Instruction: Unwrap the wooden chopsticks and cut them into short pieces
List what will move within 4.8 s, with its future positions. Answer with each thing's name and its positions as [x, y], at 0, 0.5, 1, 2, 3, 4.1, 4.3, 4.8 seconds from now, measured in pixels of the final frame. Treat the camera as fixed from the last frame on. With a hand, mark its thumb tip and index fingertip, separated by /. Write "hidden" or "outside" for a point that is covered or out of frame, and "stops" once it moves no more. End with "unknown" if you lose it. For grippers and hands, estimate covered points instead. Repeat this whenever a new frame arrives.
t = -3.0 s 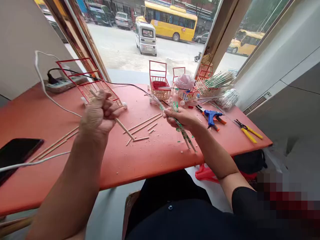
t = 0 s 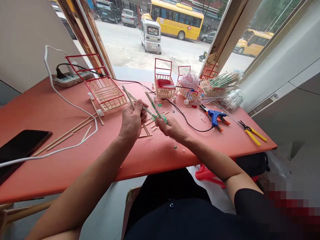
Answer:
clear and green plastic wrappers: [163, 119] [165, 119] [176, 110] [165, 119] [197, 91] [185, 95] [183, 96] [182, 97]
handful of bare wooden chopsticks: [136, 111] [113, 104] [63, 105] [134, 116] [74, 104] [138, 124] stops
long loose wooden sticks: [65, 136] [65, 136] [65, 136] [65, 136] [65, 136] [65, 136] [65, 136] [84, 124]
left hand: [147, 95]/[146, 107] [124, 88]/[127, 92] [14, 81]/[38, 95] [152, 98]/[149, 105] [76, 71]/[75, 93] [112, 129]/[120, 125] [89, 126]/[90, 129] [108, 120]/[84, 121]
right hand: [154, 117]/[157, 126] [154, 116]/[159, 127] [165, 108]/[169, 116] [153, 114]/[164, 126] [191, 85]/[191, 96] [180, 94]/[184, 104] [177, 95]/[183, 105] [178, 95]/[182, 105]

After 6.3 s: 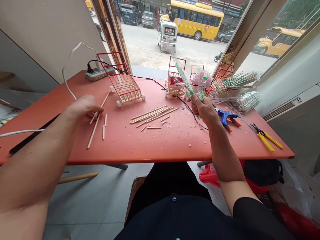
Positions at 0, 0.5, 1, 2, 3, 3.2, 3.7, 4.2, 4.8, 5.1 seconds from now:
long loose wooden sticks: [97, 119] [87, 114] [85, 102] [143, 115] [140, 113] stops
short wooden stick piece: [106, 119] [106, 119] [106, 119] hidden [112, 120] [109, 118] [109, 124] [101, 127] [119, 114] [127, 109]
short wooden stick piece: [103, 132] [103, 132] [103, 132] [103, 132] [103, 132] [103, 132] [97, 137] [103, 130] [120, 117] [128, 112]
left hand: [103, 113]/[101, 112] [97, 111]/[90, 107] [91, 108]/[90, 108] [148, 115]/[148, 113] [104, 125]/[103, 127] [98, 121]/[99, 123] [108, 123]/[108, 125] [100, 131]/[90, 136] [120, 121]/[115, 124] [126, 114]/[122, 117]

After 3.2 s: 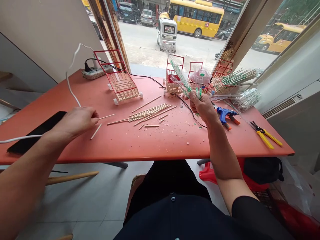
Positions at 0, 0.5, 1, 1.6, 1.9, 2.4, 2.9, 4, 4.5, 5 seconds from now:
clear and green plastic wrappers: [190, 89] [190, 90] [191, 89] [191, 89] [191, 90] [193, 88] [176, 95] [173, 103] [175, 109] [176, 116]
short wooden stick piece: [106, 117] [107, 122] [99, 126] [117, 113] [125, 107] [138, 107] hidden hidden hidden hidden
short wooden stick piece: [96, 131] [94, 135] [100, 128] [117, 115] [125, 110] [139, 109] hidden hidden hidden hidden
left hand: [96, 120]/[97, 122] [107, 121]/[106, 124] [98, 129]/[88, 135] [118, 120]/[113, 122] [124, 113]/[120, 116] [140, 110]/[138, 110] unknown
right hand: [187, 87]/[190, 100] [186, 88]/[189, 100] [186, 87]/[189, 99] [187, 87]/[189, 100] [186, 87]/[189, 100] [188, 83]/[191, 98] [173, 95]/[182, 106] [176, 89]/[172, 99] [169, 96]/[167, 107] [230, 78]/[227, 77]

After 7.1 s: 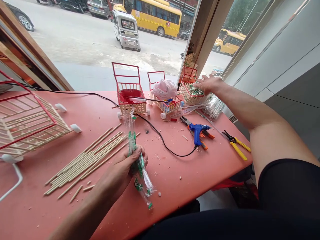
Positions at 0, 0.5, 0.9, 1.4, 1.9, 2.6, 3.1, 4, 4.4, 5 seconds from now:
bundle of wrapped chopsticks: [202, 87] [202, 87] [202, 87] [202, 87] [202, 87] [205, 85] [210, 81] [204, 81] [199, 89] [225, 81]
left hand: [146, 146]/[141, 156] [147, 147]/[141, 156] [147, 147]/[142, 156] [147, 149]/[144, 156] [148, 149]/[143, 157] [150, 148]/[144, 158] [150, 149]/[144, 158] [153, 152]/[145, 156] [150, 151]/[145, 156] [143, 146]/[140, 153]
right hand: [200, 88]/[197, 88] [189, 88]/[190, 89] [215, 72]/[215, 76] [209, 81]/[208, 86] [203, 94]/[201, 84] [201, 87]/[198, 86] [203, 83]/[202, 84] [207, 87]/[207, 85] [201, 95]/[202, 92] [211, 92]/[214, 95]

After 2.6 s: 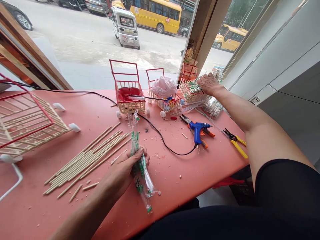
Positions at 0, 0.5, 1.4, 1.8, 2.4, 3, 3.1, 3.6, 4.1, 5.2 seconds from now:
clear and green plastic wrappers: [139, 159] [140, 160] [139, 162] [139, 160] [132, 156] [110, 159] [88, 167] [99, 147] [107, 150] [3, 107]
bundle of wrapped chopsticks: [205, 82] [210, 78] [205, 78] [200, 86] [227, 78] outside outside [122, 233] [107, 188] [69, 165]
large red-trimmed chopstick cart: [24, 123] [24, 123] [24, 123] [24, 123] [24, 123] [24, 123] [24, 123] [24, 123] [24, 123] outside
left hand: [149, 147]/[143, 157] [149, 148]/[144, 157] [152, 151]/[144, 156] [149, 150]/[144, 155] [142, 145]/[139, 152] [120, 153]/[117, 156] [99, 150]/[99, 156] [105, 155]/[92, 154] [110, 152]/[105, 153] [15, 118]/[9, 120]
right hand: [201, 84]/[198, 83] [203, 80]/[202, 82] [207, 85]/[207, 82] [201, 93]/[202, 89] [211, 89]/[214, 92] [145, 170]/[148, 153] [134, 177]/[138, 159] [124, 169]/[133, 160] [110, 145]/[112, 146] [65, 143]/[71, 142]

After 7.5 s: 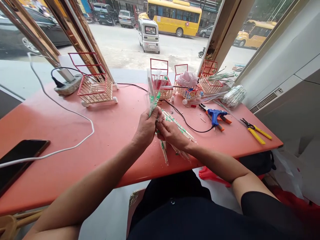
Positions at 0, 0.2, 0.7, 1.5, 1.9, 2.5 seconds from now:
clear and green plastic wrappers: [153, 104] [145, 101] [171, 116] [168, 114] [170, 118] [176, 137]
pair of wooden chopsticks: [155, 110] [146, 88] [177, 109] [176, 108] [187, 107] [199, 118]
left hand: [160, 103]/[158, 114] [157, 97]/[154, 109] [180, 122]/[173, 130] [177, 120]/[169, 128] [176, 122]/[167, 130] [168, 132]/[170, 138]
right hand: [150, 120]/[159, 132] [155, 118]/[160, 133] [181, 89]/[170, 99] [179, 93]/[172, 103] [204, 82]/[190, 88] [201, 83]/[198, 93]

